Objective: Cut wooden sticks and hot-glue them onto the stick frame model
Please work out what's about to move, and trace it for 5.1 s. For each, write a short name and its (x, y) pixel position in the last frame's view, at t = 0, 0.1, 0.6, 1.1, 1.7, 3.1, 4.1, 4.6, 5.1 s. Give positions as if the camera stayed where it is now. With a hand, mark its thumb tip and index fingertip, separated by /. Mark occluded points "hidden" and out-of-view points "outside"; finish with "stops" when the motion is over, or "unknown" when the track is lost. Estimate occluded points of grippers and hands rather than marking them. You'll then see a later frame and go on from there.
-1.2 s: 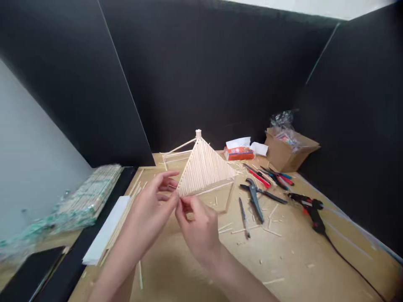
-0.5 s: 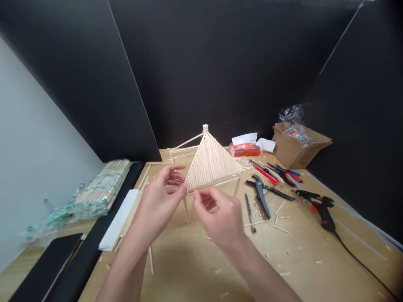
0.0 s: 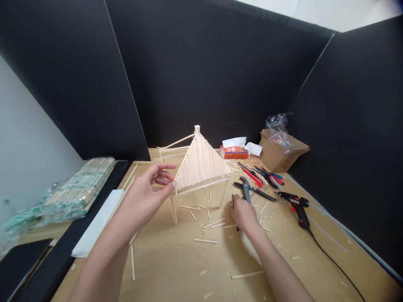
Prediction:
black and clear pen: (235, 210) (235, 211) (252, 204) (208, 216) (207, 214) (206, 212) (205, 211) (204, 211) (206, 234)
right hand: (236, 205)/(234, 202) (236, 206)/(233, 201) (218, 201)/(229, 199) (188, 204)/(189, 205) (188, 203)/(189, 202) (189, 202)/(190, 201) (188, 202)/(190, 201) (188, 202)/(189, 202) (188, 200)/(188, 210)

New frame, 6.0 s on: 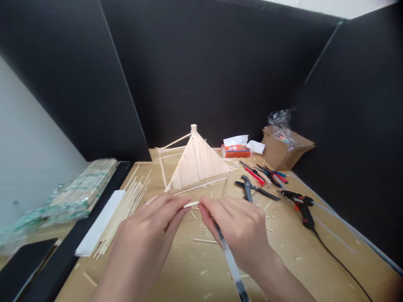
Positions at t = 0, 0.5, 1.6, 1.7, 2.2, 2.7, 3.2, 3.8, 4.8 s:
short wooden stick: (191, 205) (216, 205) (215, 192) (216, 193) (224, 199) (222, 199) (217, 200) (216, 200) hidden
black and clear pen: (230, 258) (253, 214) (233, 186) stops
dark metal cutting pliers: (249, 187) (249, 187) (278, 190) (262, 201) (232, 220) (230, 218) (227, 218) stops
left hand: (184, 213)/(193, 203) (208, 218)/(209, 214) (203, 203)/(208, 199) (204, 204)/(209, 200) (210, 208)/(218, 203) (211, 210)/(218, 207) (206, 214)/(216, 205) stops
right hand: (208, 209)/(203, 206) (239, 198)/(236, 198) (270, 209)/(264, 190) (256, 223)/(253, 201) (235, 241)/(230, 211) (228, 245)/(222, 219) (221, 240)/(219, 224) (221, 238)/(218, 227) (223, 233)/(224, 237)

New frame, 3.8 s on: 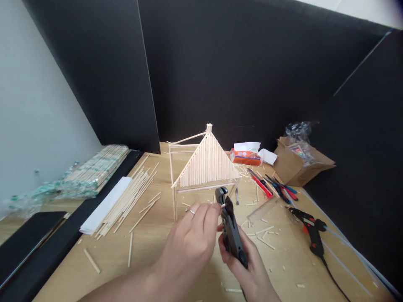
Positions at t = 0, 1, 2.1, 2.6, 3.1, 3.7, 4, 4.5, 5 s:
short wooden stick: (223, 206) hidden (242, 225) (241, 230) (245, 228) (252, 242) (245, 230) (213, 200) (203, 196)
dark metal cutting pliers: (230, 225) (231, 224) (252, 204) (255, 212) stops
black hot glue gun: (312, 226) (312, 226) (312, 226) (312, 226) (312, 226) (312, 226) (312, 226) (322, 209) (279, 217)
left hand: (212, 217)/(222, 211) (213, 219)/(223, 210) (240, 226)/(243, 227) (239, 228)/(251, 226) (241, 235)/(245, 225) (251, 249)/(250, 242) (245, 240)/(242, 232) (210, 209)/(209, 201) (204, 204)/(202, 195)
right hand: (221, 246)/(219, 233) (223, 240)/(223, 245) (249, 209)/(262, 203) (250, 243)/(246, 238) (247, 234)/(246, 230) (269, 240)/(258, 239) (309, 237)/(325, 240) (304, 209)/(300, 215) (269, 233)/(253, 238)

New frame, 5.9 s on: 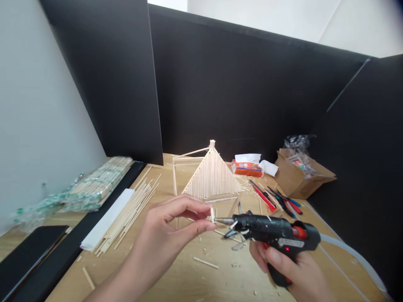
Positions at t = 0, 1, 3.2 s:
short wooden stick: (212, 216) (215, 220) (201, 206)
black hot glue gun: (278, 234) (281, 233) (295, 230)
left hand: (213, 223)/(211, 214) (214, 228)/(213, 221) (198, 215)/(199, 206)
right hand: (267, 249)/(261, 269) (267, 246)/(264, 266) (280, 241)/(274, 256)

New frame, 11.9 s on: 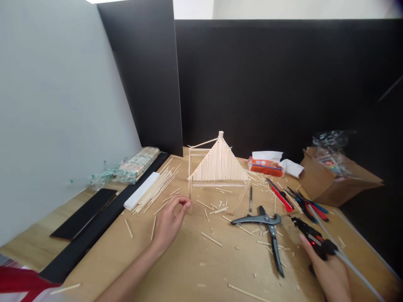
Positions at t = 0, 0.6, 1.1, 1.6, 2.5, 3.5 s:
black hot glue gun: (313, 237) (308, 235) (307, 234) (306, 233) hidden (297, 236)
tiny wooden offcut: (254, 275) (254, 275) (254, 275) (254, 275) hidden (196, 199)
left hand: (187, 204)/(188, 205) (192, 212)/(193, 217) (200, 221)/(202, 218) (222, 248)/(223, 248) (251, 269)/(251, 269) (189, 203)/(193, 199)
right hand: (302, 234)/(306, 241) (296, 235)/(300, 239) (297, 236)/(300, 235) (296, 234)/(298, 232) unknown

